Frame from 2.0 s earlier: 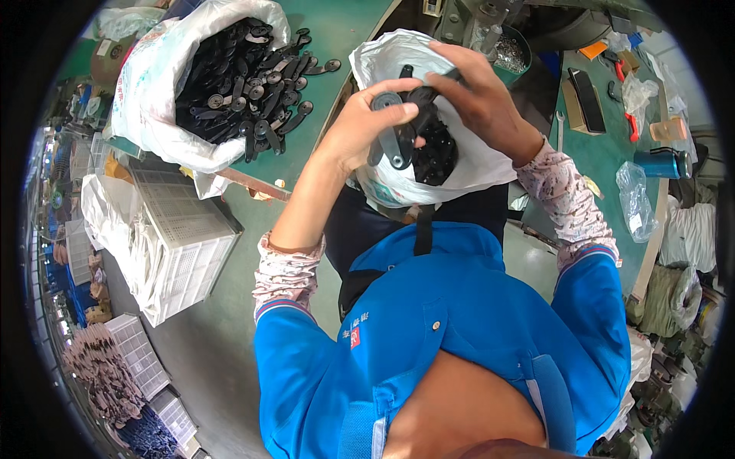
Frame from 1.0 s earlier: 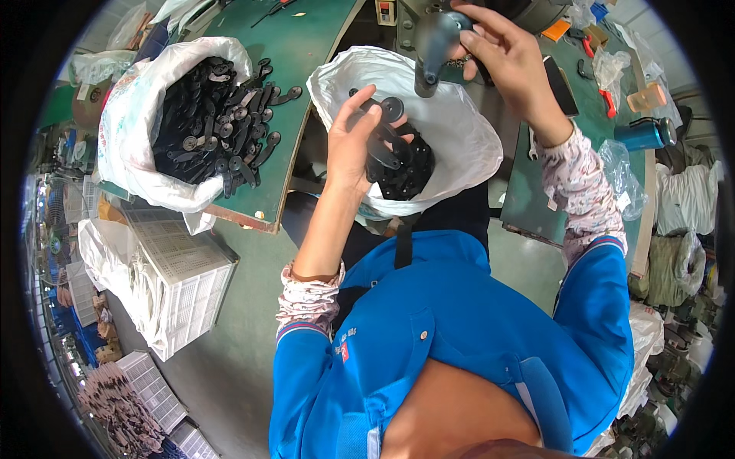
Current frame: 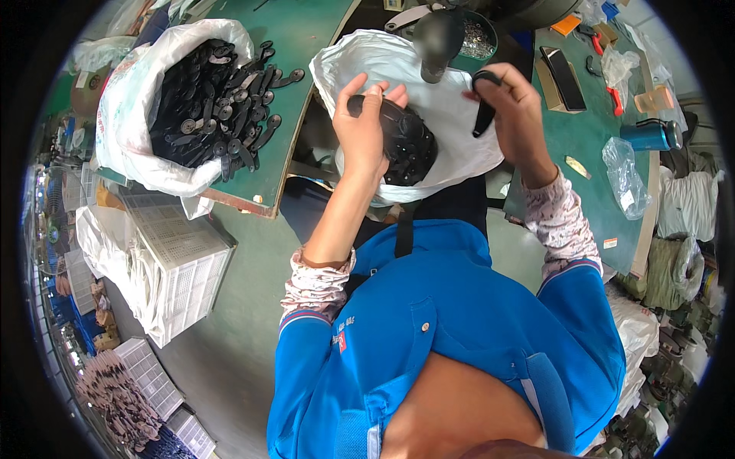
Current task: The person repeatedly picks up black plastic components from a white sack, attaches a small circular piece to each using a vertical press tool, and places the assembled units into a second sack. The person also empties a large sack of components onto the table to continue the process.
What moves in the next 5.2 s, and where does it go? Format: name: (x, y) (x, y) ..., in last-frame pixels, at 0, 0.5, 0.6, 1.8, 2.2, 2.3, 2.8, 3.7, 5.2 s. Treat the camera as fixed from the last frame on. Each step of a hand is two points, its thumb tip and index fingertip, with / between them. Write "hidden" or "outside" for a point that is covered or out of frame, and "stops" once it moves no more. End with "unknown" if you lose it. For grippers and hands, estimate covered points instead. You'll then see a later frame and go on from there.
bunch of black plastic components: (388, 115) (405, 107) (409, 104) (417, 135) (417, 116) (420, 118) hidden hidden hidden
black plastic component: (485, 101) (471, 109) (474, 100) (447, 104) (431, 108) (440, 114) (489, 25) (469, 12) hidden
left hand: (378, 86)/(373, 76) (404, 99)/(406, 89) (409, 104)/(409, 91) (391, 81)/(404, 78) (420, 136)/(387, 82) (424, 136)/(390, 79) (434, 131)/(418, 87) (271, 143)/(253, 84) (248, 100)/(235, 69)
right hand: (474, 87)/(468, 79) (460, 94)/(448, 72) (462, 87)/(450, 66) (441, 99)/(435, 75) (439, 112)/(426, 94) (439, 117)/(425, 98) outside (476, 32)/(472, 17) (441, 189)/(434, 175)

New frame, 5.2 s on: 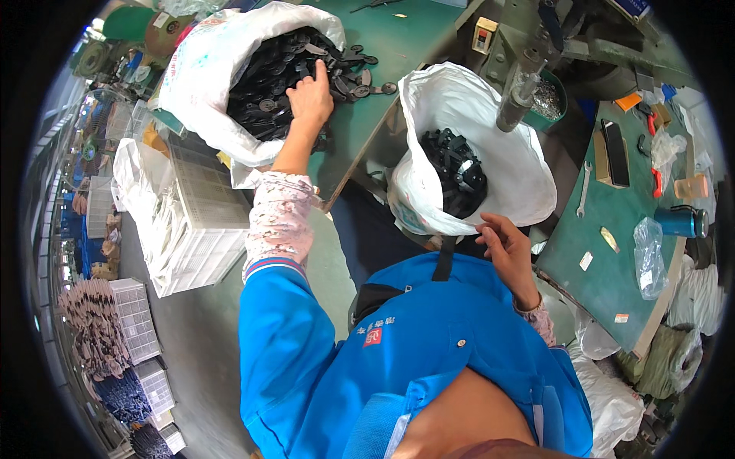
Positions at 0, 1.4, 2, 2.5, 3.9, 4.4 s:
bunch of black plastic components: hidden (384, 133) (481, 157) (475, 162) (466, 141) (475, 151)
black plastic component: hidden (435, 97) (515, 129) (564, 104) hidden hidden
black plastic component: hidden hidden hidden hidden (511, 172) (562, 89)
left hand: (325, 95)/(320, 62) (381, 126)/(385, 107) (492, 168)/(495, 124) (481, 158)/(478, 123) (471, 128)/(438, 95) (481, 140)/(463, 104)
right hand: (486, 230)/(483, 215) (439, 78)/(421, 72) (501, 131)/(494, 119) (568, 58)/(557, 52) (511, 154)/(497, 145) (558, 51)/(545, 47)

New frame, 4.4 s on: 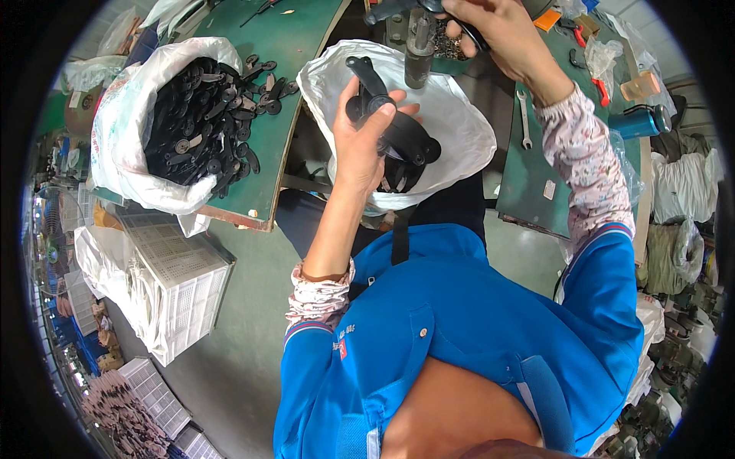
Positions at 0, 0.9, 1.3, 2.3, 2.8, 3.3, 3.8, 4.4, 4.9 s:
bunch of black plastic components: (392, 120) (374, 125) (386, 129) (403, 150) (400, 152) (401, 148) (383, 145) (333, 116) (407, 141)
black plastic component: (464, 25) (453, 120) (462, 94) hidden hidden hidden hidden hidden hidden
black plastic component: hidden hidden hidden (418, 110) (421, 119) (432, 116) (451, 31) hidden hidden
black plastic component: hidden hidden hidden hidden hidden hidden hidden (421, 145) (437, 114)
left hand: (391, 107)/(365, 77) (360, 105)/(338, 84) (384, 108)/(364, 81) (420, 131)/(414, 119) (412, 133)/(403, 124) (423, 137)/(419, 120) (377, 103)/(396, 104) (362, 108)/(354, 98) (411, 120)/(418, 116)
right hand: outside (452, 122)/(436, 107) (457, 82)/(448, 71) (431, 116)/(420, 129) (424, 139)/(418, 132) (442, 113)/(430, 104) outside/(426, 9) (430, 167)/(425, 150) (450, 135)/(424, 111)

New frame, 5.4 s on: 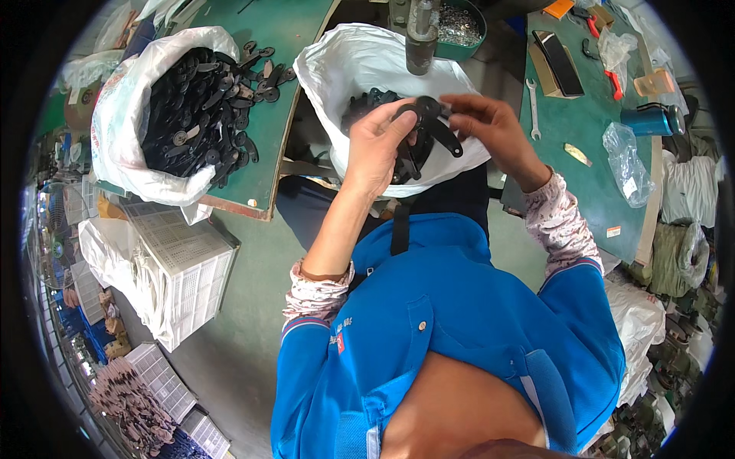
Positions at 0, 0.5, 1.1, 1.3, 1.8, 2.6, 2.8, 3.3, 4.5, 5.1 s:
bunch of black plastic components: (413, 132) (422, 133) (425, 109) (414, 74) (416, 24) hidden hidden hidden hidden hidden
bunch of black plastic components: hidden hidden hidden hidden hidden hidden (281, 73) (229, 89) (373, 87) (378, 88)
black plastic component: (441, 129) (453, 123) (456, 107) (462, 71) (472, 24) (457, 29) (446, 104) (427, 133) (457, 11) hidden
left hand: (412, 116)/(417, 101) (424, 114)/(418, 87) (418, 97)/(415, 81) (413, 64)/(412, 51) outside (296, 91)/(281, 55) (282, 88)/(278, 67) (233, 95)/(222, 87) (369, 76)/(352, 50) (370, 73)/(357, 56)
right hand: (454, 120)/(444, 106) (439, 125)/(438, 121) (439, 114)/(436, 108) (441, 75)/(438, 72) (459, 12)/(451, 23) (441, 49)/(440, 36) (432, 116)/(430, 105) (427, 136)/(421, 132) outside (414, 85)/(415, 77)

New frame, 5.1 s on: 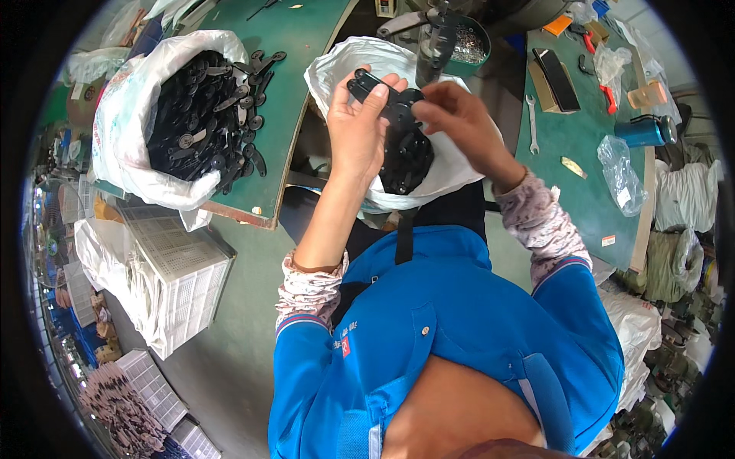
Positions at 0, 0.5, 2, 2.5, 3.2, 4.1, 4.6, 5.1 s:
bunch of black plastic components: (386, 101) (406, 127) hidden hidden hidden hidden hidden hidden
bunch of black plastic components: hidden hidden hidden hidden (212, 113) (339, 116) (392, 103) (374, 106)
black plastic component: hidden hidden hidden hidden hidden (445, 67) (436, 109) (478, 40)
left hand: (380, 87)/(366, 69) (389, 103)/(397, 96) (271, 103)/(231, 83) (254, 118)/(248, 93) (212, 119)/(206, 104) (353, 104)/(337, 84) (399, 96)/(373, 75) (380, 100)/(375, 86)
right hand: (422, 100)/(422, 92) (440, 142)/(407, 129) (478, 38)/(464, 31) (451, 125)/(447, 101) (460, 156)/(450, 147) (456, 54)/(454, 49) (430, 110)/(424, 102) (472, 8)/outside

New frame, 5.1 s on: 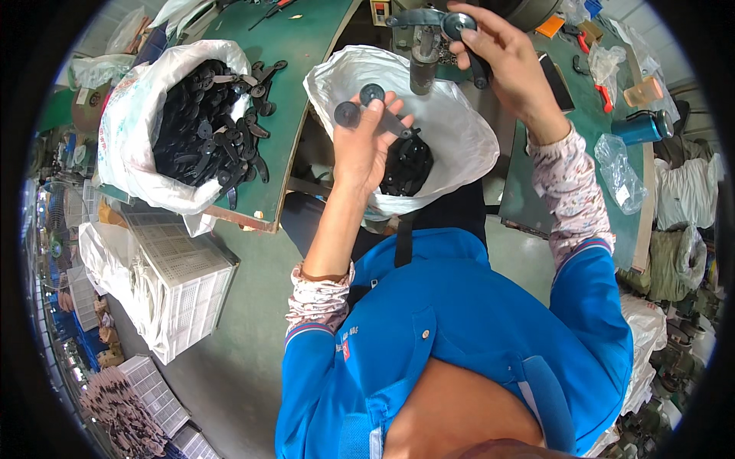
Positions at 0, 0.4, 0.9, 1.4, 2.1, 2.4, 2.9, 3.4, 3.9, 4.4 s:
bunch of black plastic components: (372, 111) (394, 113) (415, 131) (424, 134) hidden hidden hidden hidden hidden hidden
bunch of black plastic components: hidden hidden hidden hidden hidden hidden hidden (222, 145) (204, 139) (176, 145)
black plastic component: (469, 44) (463, 38) (447, 99) (448, 117) (464, 46) (459, 40) hidden hidden hidden hidden
left hand: (377, 105)/(373, 92) (404, 108)/(407, 101) (432, 130)/(441, 121) (444, 145)/(447, 123) (370, 133)/(367, 115) (262, 161)/(236, 134) (235, 175)/(222, 122) (236, 164)/(233, 131) (212, 142)/(201, 130) (174, 132)/(176, 125)
right hand: (462, 13)/(447, 3) outside/(430, 11) (436, 106)/(429, 98) (441, 117)/(434, 107) (457, 34)/(448, 25) (464, 35)/(453, 36) (428, 132)/(424, 106) (422, 178)/(415, 163) (422, 176)/(413, 166) (414, 177)/(406, 167)

